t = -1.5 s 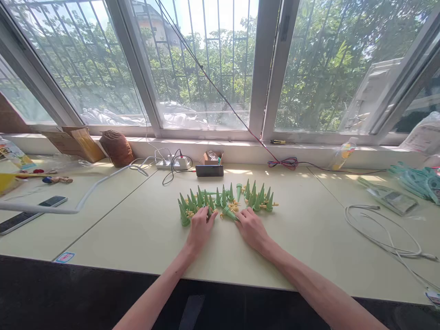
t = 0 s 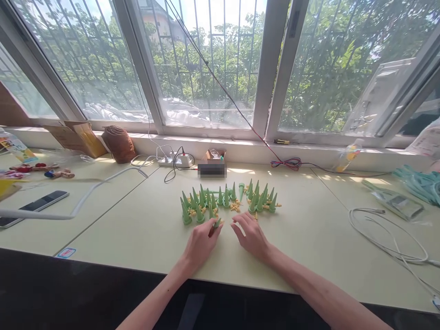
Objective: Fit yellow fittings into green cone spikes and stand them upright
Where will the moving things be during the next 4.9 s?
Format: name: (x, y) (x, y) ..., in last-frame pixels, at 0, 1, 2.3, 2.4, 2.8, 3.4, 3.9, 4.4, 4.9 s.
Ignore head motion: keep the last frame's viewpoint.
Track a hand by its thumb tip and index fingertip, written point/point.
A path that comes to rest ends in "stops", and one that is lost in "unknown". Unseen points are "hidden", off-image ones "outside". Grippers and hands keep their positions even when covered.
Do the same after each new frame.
green cone spike: (221, 198) (221, 198) (221, 198) (221, 198) (221, 198) (220, 205) (228, 208) stops
left hand: (221, 226)/(217, 231) (217, 230)/(210, 240) (215, 220)/(212, 226) (214, 220)/(210, 228) (209, 193)/(207, 195) (221, 194)/(218, 201) (231, 197)/(224, 203) (214, 191)/(217, 189) (218, 194)/(221, 197)
right hand: (233, 225)/(230, 223) (222, 226)/(218, 226) (234, 221)/(232, 227) stops

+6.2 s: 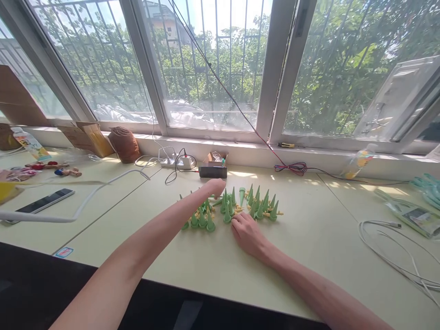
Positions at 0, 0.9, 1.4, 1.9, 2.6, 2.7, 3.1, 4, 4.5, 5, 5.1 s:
green cone spike: hidden (224, 176) (235, 223) (237, 225) (237, 224) (237, 224) (239, 223) (238, 226) stops
left hand: (228, 199)/(227, 194) (229, 167)/(225, 172) (239, 224)/(239, 226) (242, 232)/(240, 234) (238, 218)/(239, 228) (238, 218)/(239, 227) (240, 220)/(242, 225) (242, 221)/(235, 227) (243, 223)/(234, 229) (245, 225)/(236, 232) (243, 222)/(235, 229)
right hand: (234, 224)/(231, 231) (236, 223)/(232, 229) (249, 214)/(247, 219) (255, 223)/(261, 233) (258, 232)/(265, 240) (255, 230)/(262, 238) (253, 231)/(256, 236) (246, 222)/(248, 228) (248, 222)/(246, 230) (247, 225)/(245, 229) (248, 223)/(247, 226)

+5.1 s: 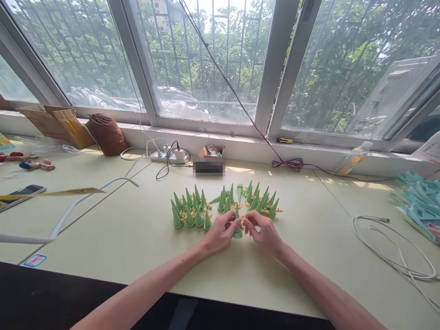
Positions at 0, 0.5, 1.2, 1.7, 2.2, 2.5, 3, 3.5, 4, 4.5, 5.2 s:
green cone spike: (238, 226) (234, 223) (234, 223) (233, 223) (234, 224) (234, 223) (232, 222) stops
left hand: (241, 219)/(232, 227) (238, 215)/(233, 222) (237, 215)/(230, 221) (239, 218)/(231, 224) (239, 218)/(235, 222) (240, 224)/(236, 225) (236, 224)/(236, 221) (235, 221)/(235, 216) (236, 225)/(236, 222) (236, 225)/(237, 221) (237, 221)/(238, 214)
right hand: (246, 220)/(245, 224) (246, 225)/(242, 226) (246, 222)/(242, 224) (245, 221)/(244, 227) (244, 221)/(248, 231) (244, 221)/(251, 234) (242, 222)/(240, 224) (243, 223)/(236, 223) (242, 223)/(241, 228) (243, 221)/(246, 233) (240, 225)/(239, 225)

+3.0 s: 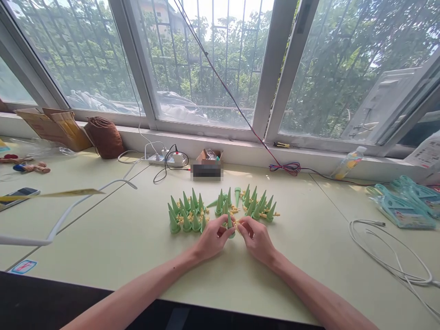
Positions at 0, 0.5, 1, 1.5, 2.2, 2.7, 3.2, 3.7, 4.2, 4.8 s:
green cone spike: (230, 226) (229, 226) (231, 226) (232, 224) (230, 223) (235, 226) (235, 224) (235, 227) (237, 231) (239, 241)
small yellow fitting: (236, 224) (235, 223) (237, 225) (238, 224) (236, 226) (240, 225) (240, 227) (241, 227) (243, 232) (246, 244)
left hand: (234, 228)/(234, 226) (232, 225)/(233, 220) (233, 229)/(234, 226) (234, 229)/(235, 226) (234, 225)/(236, 219) (236, 229)/(240, 222) (236, 228)/(240, 220) (235, 232)/(239, 226) (236, 239)/(241, 233) (240, 245)/(242, 245)
right hand: (240, 226)/(238, 228) (241, 227)/(234, 228) (240, 227)/(238, 233) (241, 226)/(244, 238) (238, 230)/(237, 229) (242, 224)/(246, 236) (244, 224)/(245, 234) (244, 224)/(249, 235) (244, 221)/(253, 235) (217, 196)/(219, 204)

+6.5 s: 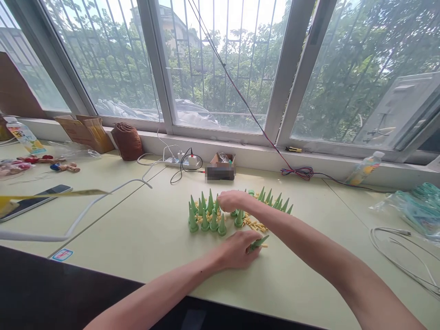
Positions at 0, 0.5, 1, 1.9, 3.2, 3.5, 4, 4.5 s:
green cone spike: (257, 244) (251, 233) (249, 230) (250, 226) (251, 222) (253, 225) (254, 225) (255, 222)
small yellow fitting: (264, 247) (259, 237) (255, 232) (256, 229) (258, 225) (259, 227) (259, 226) (262, 224)
left hand: (256, 248)/(259, 249) (253, 238)/(255, 235) (252, 234)/(251, 234) (253, 230)/(252, 229) (255, 224)/(248, 230) (257, 226)/(248, 232) (255, 229)/(256, 232) (252, 219)/(253, 226)
right hand: (230, 207)/(228, 211) (242, 192)/(232, 200) (270, 221)/(257, 223) (260, 227)/(253, 225) (262, 227)/(259, 223) (261, 228)/(257, 229) (260, 228)/(267, 242) (264, 224)/(270, 236)

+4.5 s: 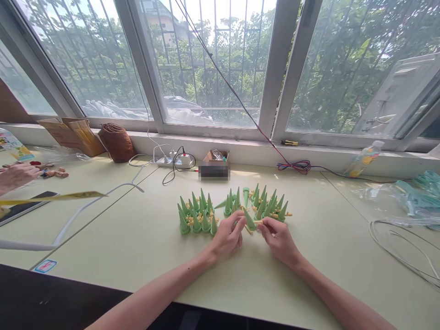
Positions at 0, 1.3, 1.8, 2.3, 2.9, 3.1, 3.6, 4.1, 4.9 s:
green cone spike: (250, 221) (249, 236) (249, 233) (250, 227) (250, 226) (252, 228) (251, 231) (251, 230) (250, 227)
left hand: (246, 219)/(247, 225) (252, 232)/(246, 231) (251, 234)/(251, 231) (250, 229)/(247, 221) (243, 215)/(256, 253) (246, 219)/(253, 252) (252, 230)/(249, 245) (252, 235)/(249, 242) (252, 231)/(253, 239)

